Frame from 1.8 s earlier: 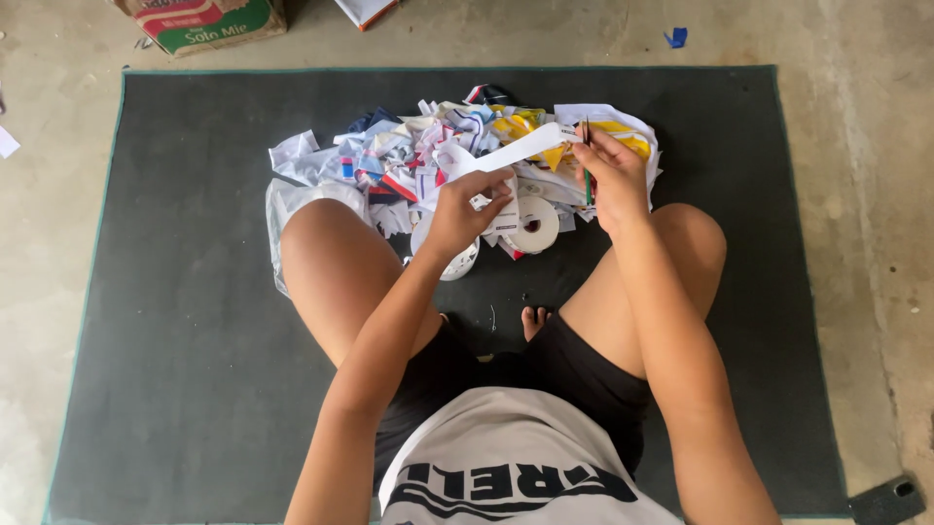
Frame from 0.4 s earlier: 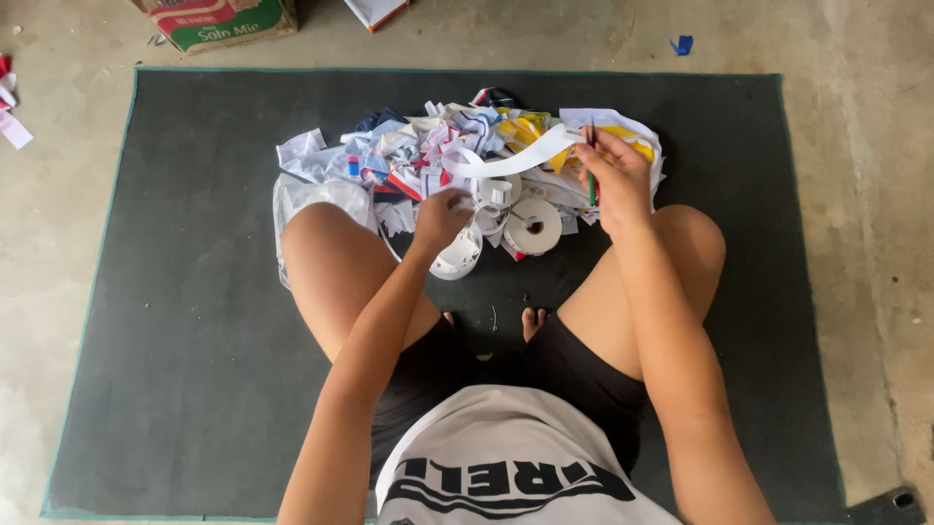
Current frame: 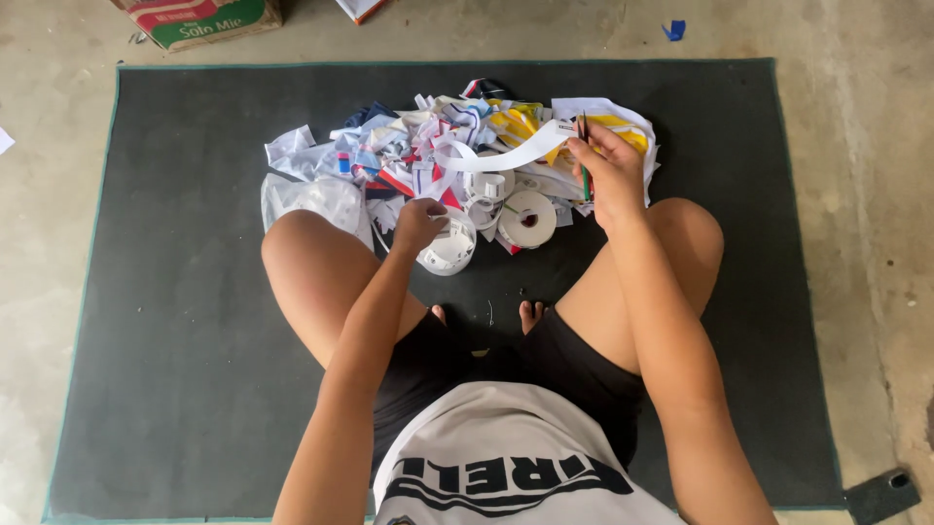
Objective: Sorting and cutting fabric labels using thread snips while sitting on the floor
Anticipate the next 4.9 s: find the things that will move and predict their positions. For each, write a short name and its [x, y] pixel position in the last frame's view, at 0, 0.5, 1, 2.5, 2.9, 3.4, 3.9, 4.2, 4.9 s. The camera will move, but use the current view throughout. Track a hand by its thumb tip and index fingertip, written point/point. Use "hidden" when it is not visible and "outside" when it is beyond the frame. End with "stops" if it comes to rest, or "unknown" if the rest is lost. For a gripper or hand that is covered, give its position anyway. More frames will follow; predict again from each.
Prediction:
thread snips: [585, 157] [590, 157] [555, 167] [542, 185] [564, 171] [593, 125] [570, 140] [571, 138] [577, 138]
long white printed label ribbon: [518, 155] [519, 153] [510, 147] [509, 150] [494, 152] [529, 173] [524, 160] stops
left hand: [444, 220]/[445, 210] [442, 235]/[438, 211] [501, 173]/[490, 142] [506, 155]/[499, 115] [497, 158]/[491, 108] [532, 195]/[533, 119] [531, 166]/[526, 109] stops
right hand: [567, 137]/[575, 122] [575, 137]/[582, 122] [538, 155]/[540, 132] [530, 210]/[527, 175] [544, 178]/[539, 149] [579, 137]/[576, 99] [560, 151]/[567, 117] [567, 143]/[570, 122] [560, 149]/[576, 112]

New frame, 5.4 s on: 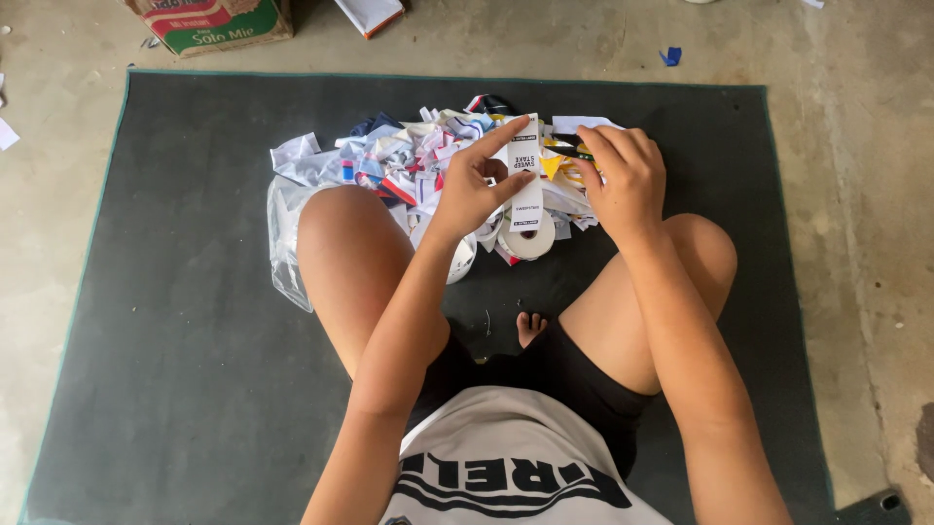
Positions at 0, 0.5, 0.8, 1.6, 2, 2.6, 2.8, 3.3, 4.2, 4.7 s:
thread snips: [571, 147] [558, 155] [555, 157] [553, 158] [552, 158] [551, 160] [550, 160] [550, 162] stops
long white printed label ribbon: [525, 171] [530, 175] [531, 177] [529, 180] [531, 181] [530, 182] [531, 181] [532, 181] [536, 180] [538, 156]
left hand: [529, 176]/[525, 117] [535, 185]/[529, 124] [537, 188]/[533, 125] [537, 189]/[534, 129] [537, 189]/[533, 129] [537, 190]/[533, 129] [538, 192]/[535, 130] [538, 192]/[535, 130] stops
right hand: [575, 153]/[581, 129] [570, 156]/[565, 137] [573, 145]/[562, 140] [575, 145]/[563, 144] [573, 146]/[560, 143] [573, 148]/[558, 145] [571, 149]/[558, 147] [573, 151]/[557, 147] [568, 158]/[554, 153] [568, 158]/[552, 155]

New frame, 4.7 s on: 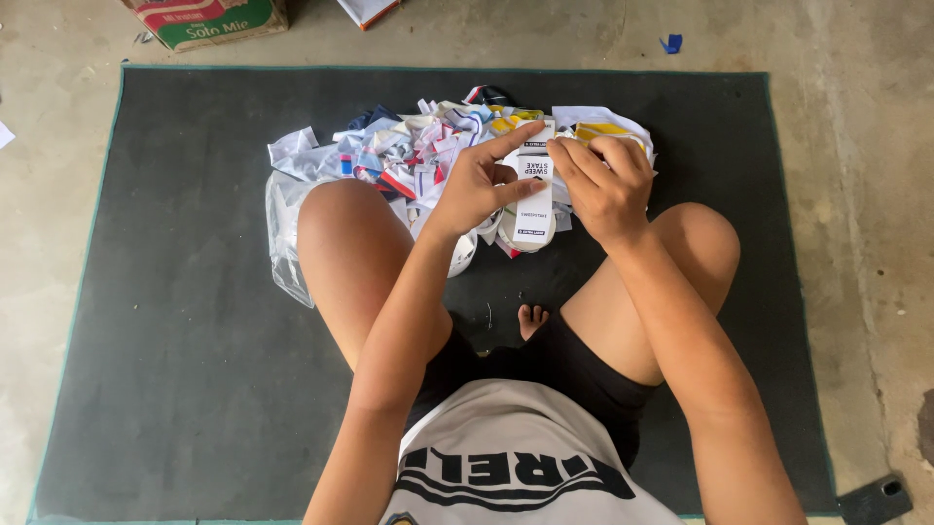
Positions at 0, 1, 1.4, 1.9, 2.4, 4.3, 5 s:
thread snips: [543, 156] [579, 151] [610, 135] [621, 146] [615, 148] [542, 214] [569, 138]
long white printed label ribbon: [536, 146] [554, 144] [563, 161] [574, 179] [569, 183] [480, 111] [547, 127]
cut white fabric label: [534, 200] [539, 211] [520, 177] hidden hidden hidden hidden
left hand: [541, 187]/[539, 124] [548, 198]/[552, 130] [526, 174]/[527, 150] [462, 188]/[461, 178] [447, 224]/[438, 204] outside [569, 86]/[558, 69]
right hand: [566, 148]/[550, 145] [573, 166]/[570, 137] [601, 136]/[604, 119] [611, 143]/[618, 130] [604, 144]/[612, 128] [552, 233]/[533, 208] [561, 150]/[561, 124]

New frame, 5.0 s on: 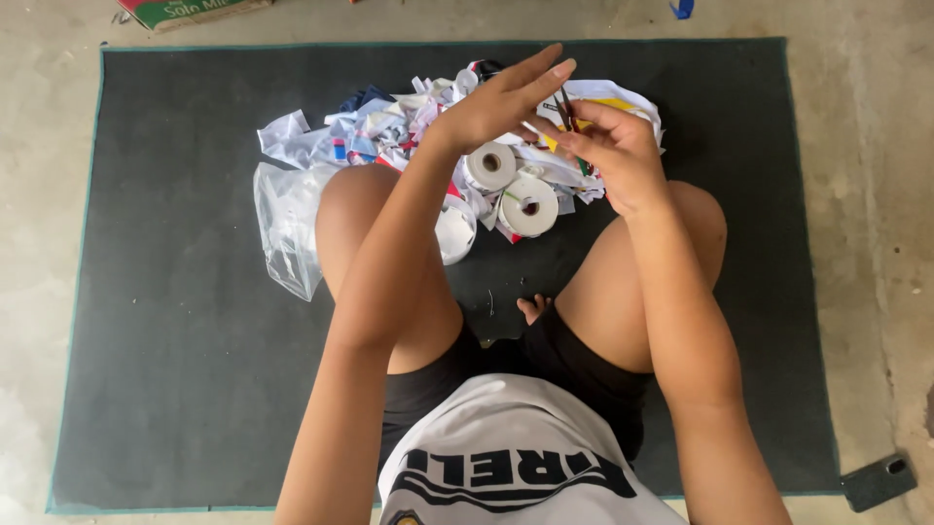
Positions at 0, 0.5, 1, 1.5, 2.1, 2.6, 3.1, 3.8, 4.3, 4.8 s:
thread snips: [571, 124] [572, 155] [566, 196] [571, 169] [586, 131] [603, 118] [588, 126] [581, 133] [571, 140] [569, 142]
long white printed label ribbon: [547, 112] [557, 114] [535, 129] [498, 114] [522, 135] [527, 150] [530, 150] [535, 153] [540, 158] [541, 159]
left hand: [570, 70]/[559, 48] [556, 116]/[563, 78] [548, 123]/[547, 65] [511, 118]/[512, 61] [534, 165]/[541, 74] [536, 155]/[548, 99] [541, 159]/[550, 101] [545, 164]/[554, 101] [549, 174]/[562, 110] [540, 174]/[551, 114]
right hand: [562, 137]/[562, 108] [567, 181]/[562, 144] [562, 220]/[544, 182] [568, 176]/[555, 154] [570, 153]/[573, 130] [596, 127]/[602, 95] [586, 130]/[596, 101] [585, 134]/[589, 115] [576, 148]/[582, 123] [577, 148]/[577, 124]

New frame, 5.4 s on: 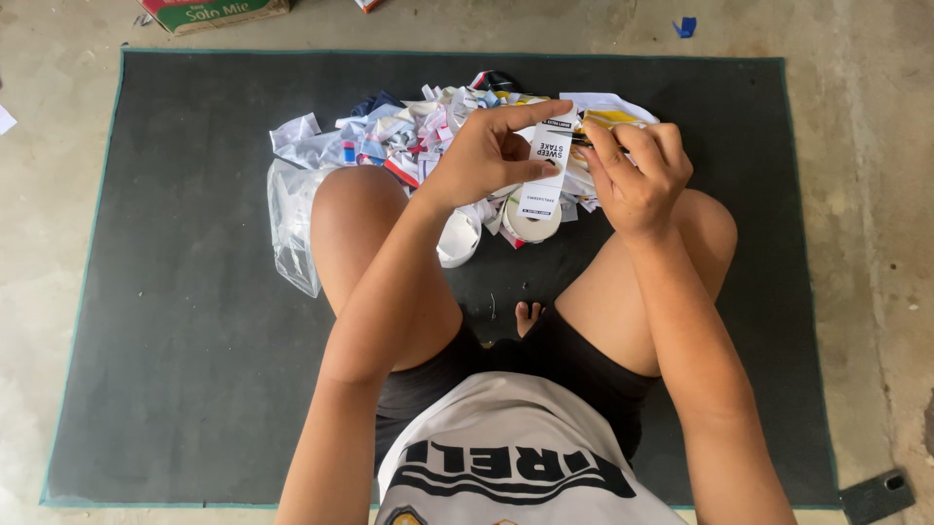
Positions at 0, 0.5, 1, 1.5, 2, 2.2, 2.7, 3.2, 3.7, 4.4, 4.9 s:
thread snips: [575, 139] [574, 140] [573, 141] [572, 143] [571, 140] [571, 141] [570, 143] [600, 127] [652, 138] [713, 115] [688, 112]
long white printed label ribbon: [547, 157] [548, 159] [548, 159] [551, 162] [553, 161] [552, 160] [560, 128] [555, 108] [570, 109] [593, 124] [572, 140]
cut white fabric label: hidden hidden hidden hidden hidden hidden [548, 185] [544, 169] [552, 172] [515, 173] hidden
left hand: [546, 171]/[557, 112] [544, 171]/[558, 114] [545, 172]/[558, 114] [548, 176]/[561, 116] [551, 177]/[564, 119] [551, 177]/[564, 119] [552, 178]/[565, 120] [558, 168]/[567, 98] [563, 174]/[583, 108] [532, 163]/[541, 135] [444, 208]/[453, 202]
right hand: [586, 144]/[588, 121] [585, 143]/[582, 122] [588, 143]/[583, 126] [589, 144]/[582, 128] [587, 142]/[579, 126] [586, 142]/[578, 129] [589, 136]/[579, 133] [601, 131]/[616, 107] [609, 133]/[595, 122] [662, 105]/[672, 121] [641, 105]/[649, 123]

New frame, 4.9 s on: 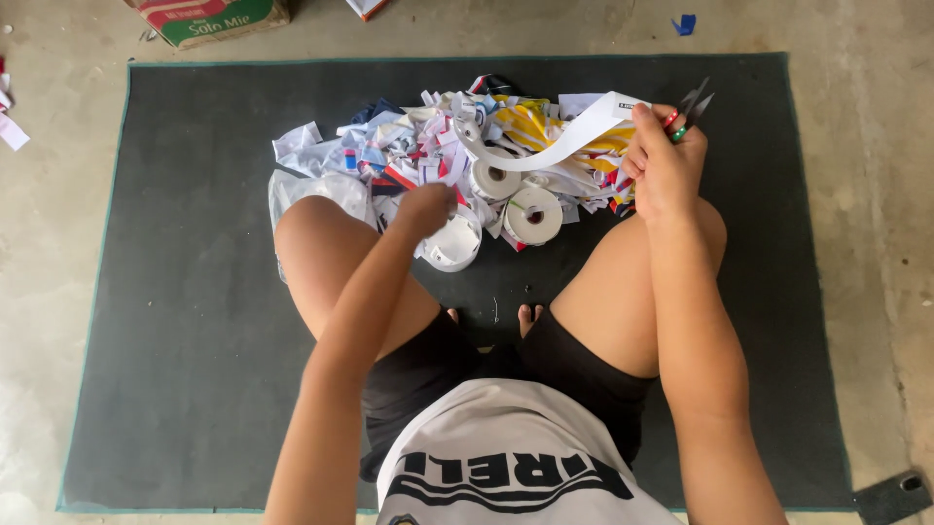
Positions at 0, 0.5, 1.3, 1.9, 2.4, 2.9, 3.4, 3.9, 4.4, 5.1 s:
thread snips: [686, 112] [687, 121] [601, 142] [583, 167] [576, 172] [609, 131] [580, 158] [608, 100] [580, 121] [579, 127]
long white printed label ribbon: [569, 143] [572, 146] [501, 167] [537, 122] [501, 70] [563, 140] [552, 136] [511, 126] [525, 143] [528, 145]
left hand: [445, 212]/[454, 206] [445, 230]/[450, 219] [577, 202]/[553, 132] [538, 101]/[548, 68] outside [552, 122]/[550, 117] [549, 139]/[549, 84] [519, 145]/[524, 77] [542, 144]/[549, 91] [538, 158]/[553, 94]
right hand: [638, 106]/[647, 124] [642, 112]/[651, 129] [567, 148]/[571, 151] [549, 173]/[564, 180] [548, 178]/[560, 183] [576, 133]/[591, 148] [552, 165]/[577, 176] [585, 117]/[606, 126] [563, 125]/[572, 118] [572, 132]/[590, 104]

